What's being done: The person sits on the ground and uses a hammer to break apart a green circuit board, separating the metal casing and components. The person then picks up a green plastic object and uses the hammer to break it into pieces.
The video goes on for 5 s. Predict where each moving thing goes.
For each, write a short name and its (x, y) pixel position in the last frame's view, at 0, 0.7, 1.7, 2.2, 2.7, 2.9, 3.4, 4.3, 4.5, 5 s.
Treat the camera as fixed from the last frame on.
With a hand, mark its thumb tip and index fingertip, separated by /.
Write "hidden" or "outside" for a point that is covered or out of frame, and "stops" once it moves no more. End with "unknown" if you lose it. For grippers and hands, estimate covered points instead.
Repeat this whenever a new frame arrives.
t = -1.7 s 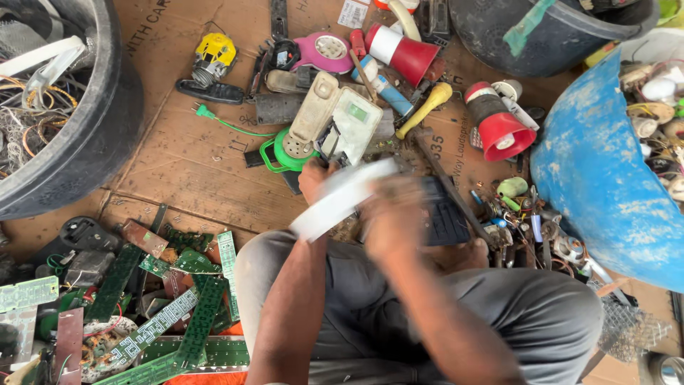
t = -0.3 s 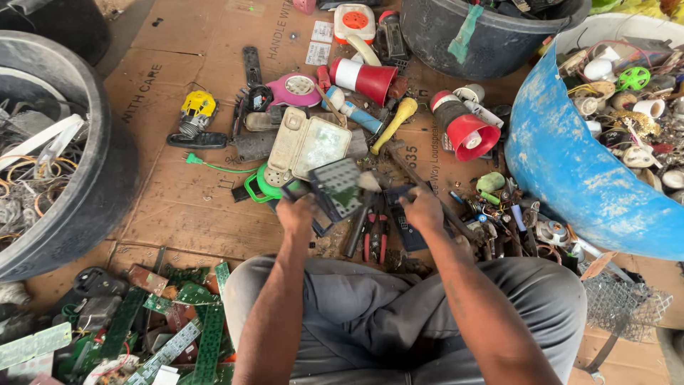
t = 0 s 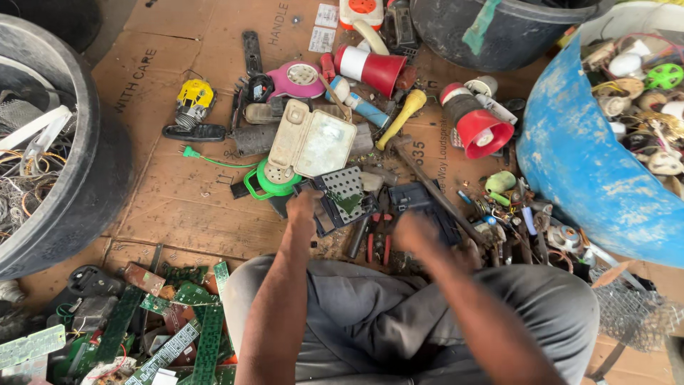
calculator body with perforated keypad: (335, 199) (344, 191) (370, 178) (369, 177) (366, 177) (365, 175) stops
red-handled pliers: (379, 230) (426, 212) (398, 195) (395, 202) (404, 199) (407, 196) (419, 186) (409, 202) (393, 207) (393, 207)
left hand: (318, 194)/(317, 195) (324, 194)/(322, 193) (350, 186)/(340, 182) (367, 196)/(356, 188) (363, 193)/(343, 192) (361, 192)/(342, 191) (362, 190)/(339, 188) (363, 192)/(342, 189) (364, 189)/(345, 187) (362, 189)/(349, 186)
right hand: (403, 235)/(406, 232) (426, 226)/(421, 212) (392, 216)/(404, 208) (393, 225)/(396, 219) (397, 222)/(408, 212) (395, 218)/(407, 206) (400, 209)/(415, 207) (391, 215)/(398, 205) (395, 233)/(398, 223) (394, 226)/(398, 224)

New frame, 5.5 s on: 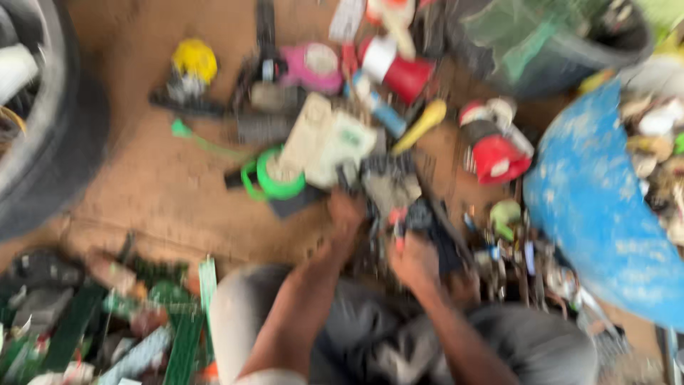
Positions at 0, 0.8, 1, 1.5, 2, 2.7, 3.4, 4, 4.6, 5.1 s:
calculator body with perforated keypad: (379, 184) (391, 209) (391, 226) (392, 238) (395, 257) (388, 271) (394, 283) (384, 245) (359, 240) (389, 229)
red-handled pliers: (398, 222) (378, 265) stops
left hand: (362, 197)/(347, 191) (362, 210)/(357, 203) (366, 226)/(368, 211) (362, 241)/(364, 228) (374, 268)/(380, 255) (374, 265)/(367, 254) (376, 284)/(369, 264) (374, 257)/(371, 247) (344, 231)/(338, 223) (382, 239)/(378, 227)
right hand: (392, 242)/(400, 245) (384, 249)/(415, 214) (417, 227)/(419, 225) (390, 262)/(394, 249) (415, 251)/(409, 259) (401, 277)/(404, 263) (400, 294)/(408, 282) (417, 251)/(415, 243) (427, 308)/(422, 276) (430, 234)/(425, 227)

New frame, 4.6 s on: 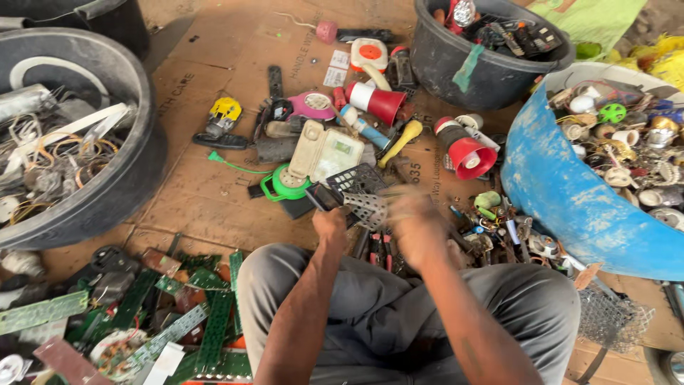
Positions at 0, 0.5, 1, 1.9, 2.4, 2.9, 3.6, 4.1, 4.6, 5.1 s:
calculator body with perforated keypad: (351, 196) (378, 201) (511, 44) hidden hidden hidden hidden hidden hidden hidden
dark calculator back cover: (425, 231) (425, 231) (425, 231) (425, 231) (425, 231) (425, 231) (417, 216) (416, 200) stops
red-handled pliers: (381, 248) (381, 248) (381, 248) (381, 248) (379, 220) (331, 179) (332, 192) stops
metal hammer: (361, 242) (361, 242) (361, 242) (363, 179) stops
left hand: (344, 206)/(339, 200) (370, 202)/(367, 195) (352, 176)/(347, 175) (360, 198)/(351, 196) (378, 212)/(365, 217) (318, 184)/(314, 189) (402, 225)/(380, 198) (381, 223)/(379, 215) (379, 201)/(373, 195) (366, 221)/(363, 217)
right hand: (391, 214)/(389, 199) (411, 205)/(409, 203) (470, 55)/(478, 53) (441, 189)/(449, 185) (416, 189)/(423, 184) (411, 203)/(414, 198) (425, 216)/(435, 201) (404, 218)/(411, 210) (401, 239)/(399, 237) (384, 215)/(380, 213)

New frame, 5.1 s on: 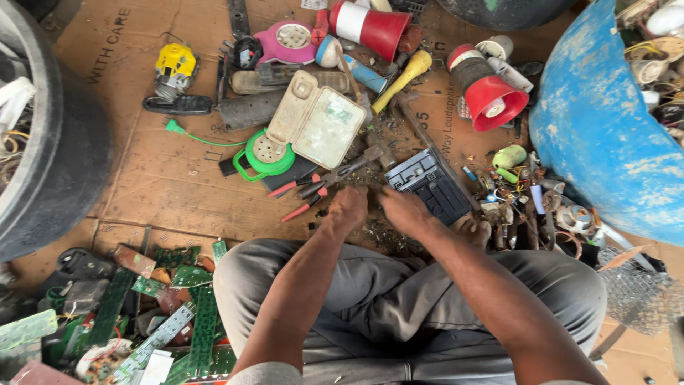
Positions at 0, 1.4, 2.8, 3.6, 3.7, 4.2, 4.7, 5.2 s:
left hand: (361, 208)/(358, 200) (326, 173)/(318, 168) (398, 319)/(400, 292) (400, 308)/(398, 300) (403, 296)/(395, 290) (351, 201)/(348, 198) (364, 207)/(363, 205) (376, 215)/(370, 203)
right hand: (382, 203)/(378, 198) (332, 233)/(331, 228) (385, 249)/(353, 247) (350, 236)/(352, 227) (362, 218)/(354, 216) (434, 164)/(440, 161) (444, 186)/(448, 184) (437, 212)/(446, 205)

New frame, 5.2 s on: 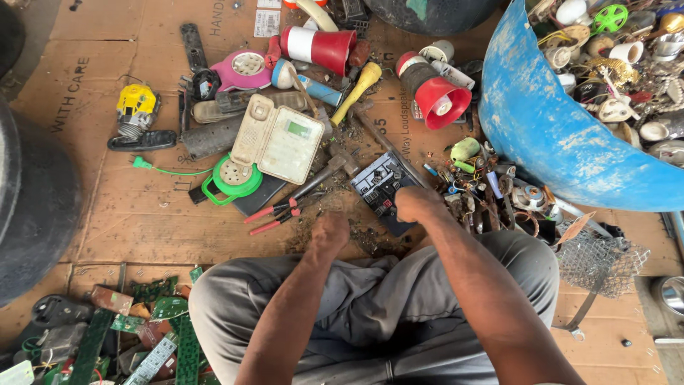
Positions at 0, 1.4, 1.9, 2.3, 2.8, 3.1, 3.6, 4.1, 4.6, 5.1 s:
dark calculator back cover: (387, 192) (373, 159) hidden hidden hidden hidden hidden hidden hidden hidden
cream hinged plastic case: (278, 139) (278, 139) (278, 139) (278, 139) (278, 139) (278, 139) (278, 139) (279, 146) (291, 141) (220, 167)
left hand: (346, 229)/(339, 219) (290, 192)/(293, 193) (315, 190)/(315, 191) (307, 190)/(308, 191) (307, 191)/(306, 190) (310, 192)/(308, 193) (313, 194)/(311, 194) (258, 175)/(248, 174) (275, 155)/(257, 144) (159, 161)/(155, 158)
right hand: (400, 218)/(408, 210) (400, 147)/(398, 148) (391, 150)/(387, 151) (410, 180)/(410, 176) (394, 242)/(395, 238) (420, 209)/(421, 210) (397, 241)/(386, 240) (497, 73)/(499, 68) (360, 211)/(362, 195) (363, 221)/(362, 207)

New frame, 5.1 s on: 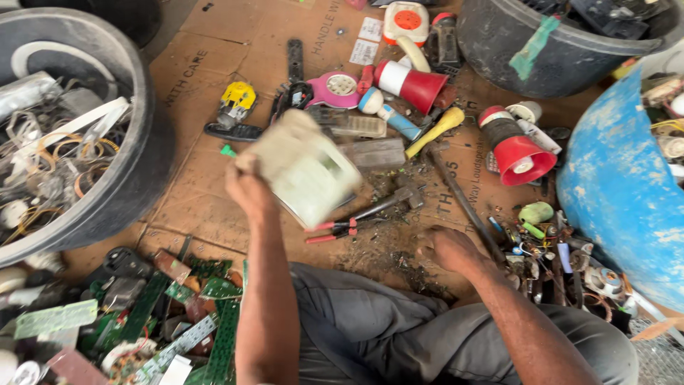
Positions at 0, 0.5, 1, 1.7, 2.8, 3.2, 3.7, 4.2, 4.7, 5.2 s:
metal hammer: (383, 204) (383, 204) (383, 204) (396, 219) (380, 209) (380, 209) (380, 209) (380, 209) (380, 209) (379, 189)
cream hinged plastic case: (299, 168) (229, 147) stops
green extension cord reel: (304, 183) (304, 183) (328, 187) (462, 231) (475, 308) outside outside (374, 280) (555, 208) (462, 125)
left hand: (253, 152)/(250, 148) (302, 177)/(275, 169) (326, 176)/(308, 173) (419, 234)/(407, 227) (445, 339)/(444, 301) (398, 279)/(385, 257) (318, 286)/(328, 272) (341, 223)/(334, 222) (333, 187)/(331, 184) (355, 193)/(354, 177)
right hand: (420, 251)/(421, 237) (420, 257)/(417, 238) (418, 255)/(414, 239) (464, 221)/(463, 208) (442, 270)/(437, 256) (410, 334)/(423, 290) (400, 362)/(394, 345) (396, 266)/(394, 286) (446, 208)/(454, 201) (470, 193)/(470, 198)

